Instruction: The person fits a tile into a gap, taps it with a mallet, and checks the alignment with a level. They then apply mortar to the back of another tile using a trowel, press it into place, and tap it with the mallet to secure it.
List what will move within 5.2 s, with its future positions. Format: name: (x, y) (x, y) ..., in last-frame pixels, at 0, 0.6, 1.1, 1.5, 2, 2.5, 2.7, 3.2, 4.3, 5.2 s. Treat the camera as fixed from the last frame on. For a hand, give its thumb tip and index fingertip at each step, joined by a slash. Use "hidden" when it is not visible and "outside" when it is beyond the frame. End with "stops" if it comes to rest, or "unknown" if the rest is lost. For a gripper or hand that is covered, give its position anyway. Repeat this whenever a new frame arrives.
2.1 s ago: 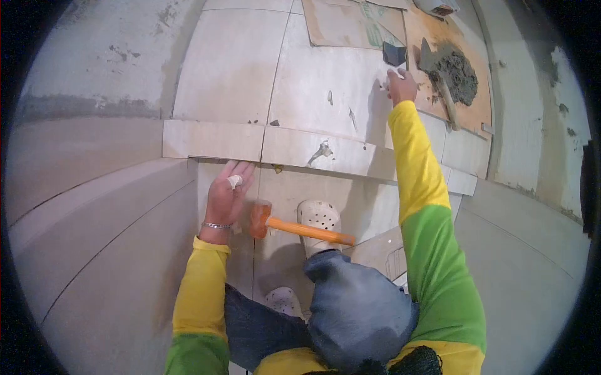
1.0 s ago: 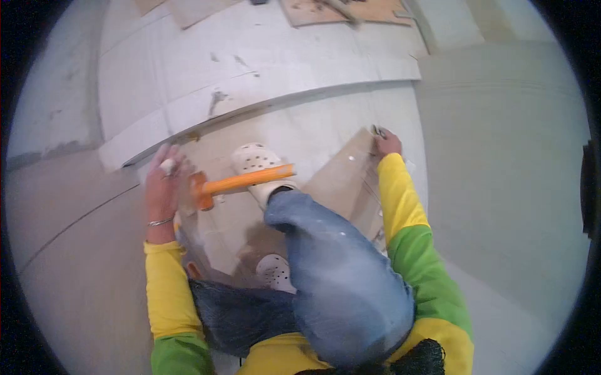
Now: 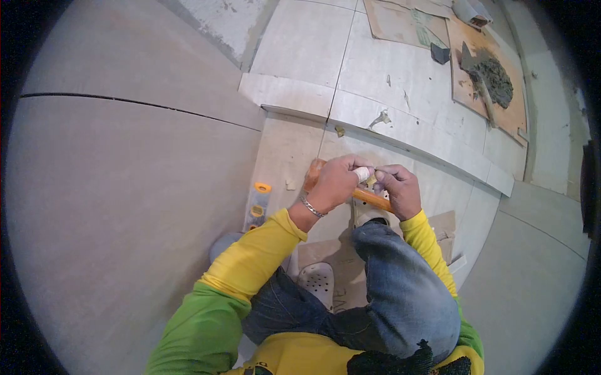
small cardboard shim: (373, 179) (372, 173) (402, 148) (385, 166) (376, 167) (364, 158) (367, 160) (369, 162) (364, 167) (341, 163)
left hand: (369, 169)/(369, 166) (366, 166)/(369, 162) (355, 160)/(357, 150) (376, 167)/(379, 163) (367, 166)/(367, 164) (359, 161)/(364, 156) (359, 159)/(363, 157) (363, 159)/(367, 157) (356, 162)/(354, 155) (272, 114)/(270, 112)
right hand: (378, 173)/(375, 172) (378, 173)/(378, 172) (407, 149)/(403, 144) (393, 168)/(391, 162) (380, 166)/(381, 160) (368, 164)/(369, 154) (372, 164)/(373, 154) (374, 166)/(373, 162) (368, 167)/(368, 168) (346, 162)/(346, 164)

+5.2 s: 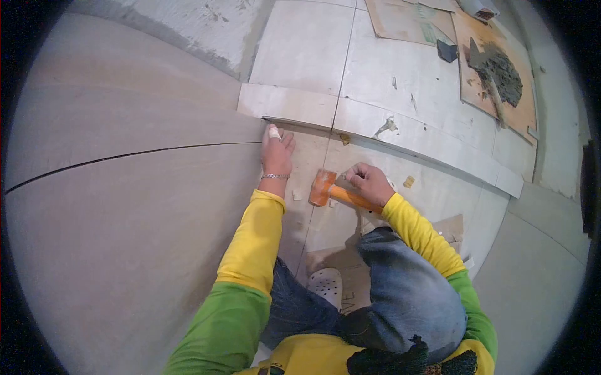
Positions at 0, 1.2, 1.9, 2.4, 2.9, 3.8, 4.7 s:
small cardboard shim: (346, 175) (339, 173) (327, 139) (324, 138) stops
left hand: (275, 126)/(273, 123) (264, 119)/(269, 117) (287, 123)/(295, 122) stops
right hand: (351, 173)/(352, 175) (345, 173)/(348, 177) (329, 138)/(330, 144) (325, 135)/(324, 140) (326, 134)/(324, 140) (327, 136)/(323, 142) (321, 135)/(321, 140)

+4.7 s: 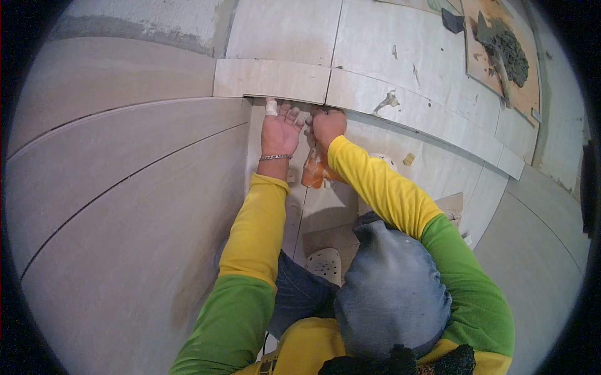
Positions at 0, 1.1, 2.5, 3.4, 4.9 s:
orange rubber mallet: (326, 172) (329, 175) (274, 134) (274, 135) (355, 180)
left hand: (268, 97)/(280, 103) (259, 101)/(252, 94) (302, 111)/(295, 106) (303, 105)/(293, 101) (279, 99)/(271, 95)
right hand: (312, 111)/(312, 117) (333, 180)/(332, 161) (273, 144)/(262, 118) (275, 146)/(265, 119) (360, 192)/(349, 168)

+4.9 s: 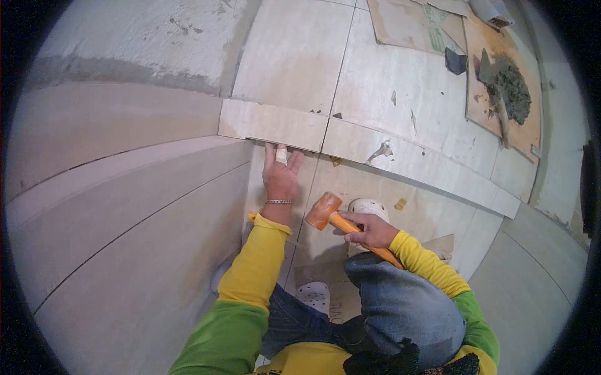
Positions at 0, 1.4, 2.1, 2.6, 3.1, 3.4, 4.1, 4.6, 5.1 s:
orange rubber mallet: (344, 225) (344, 222) (344, 222) (351, 226) (462, 270) (500, 232) (445, 87) stops
left hand: (278, 145)/(273, 138) (279, 145)/(274, 137) (266, 140)/(265, 134) (318, 177)/(313, 156) unknown
right hand: (348, 236)/(340, 213) (348, 234)/(339, 211) (349, 234)/(339, 211) (352, 237)/(347, 213) (450, 285)/(470, 259) (492, 244)/(507, 218) (444, 98)/(450, 94) stops

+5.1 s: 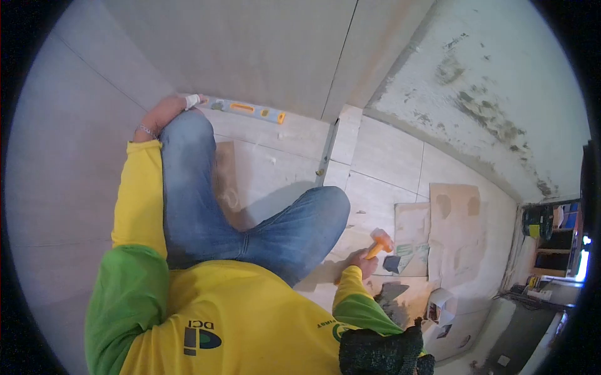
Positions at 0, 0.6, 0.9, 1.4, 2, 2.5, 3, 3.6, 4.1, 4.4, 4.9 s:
left hand: (201, 94)/(205, 101) (297, 102)/(303, 105) (327, 120)/(330, 120) (335, 123)/(338, 124) (337, 119)/(338, 122) (338, 121)/(338, 119) (335, 124)/(339, 120) (353, 119)/(363, 121) (360, 118)/(361, 118) stops

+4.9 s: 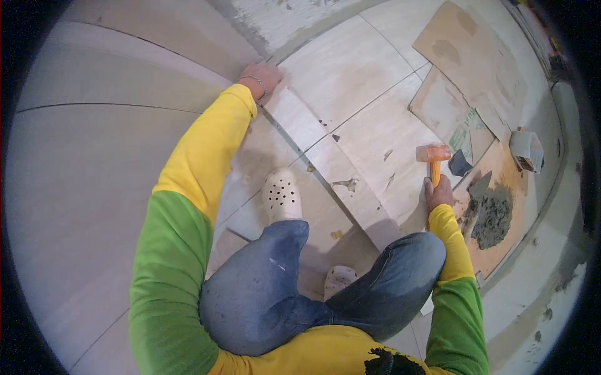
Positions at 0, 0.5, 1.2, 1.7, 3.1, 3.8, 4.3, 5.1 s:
left hand: (273, 79)/(274, 77) (275, 87)/(285, 81) (280, 120)/(280, 107) (279, 143)/(278, 135) (287, 132)/(287, 129) (288, 135)/(284, 130) (283, 130)/(284, 128) (282, 136)/(278, 131)

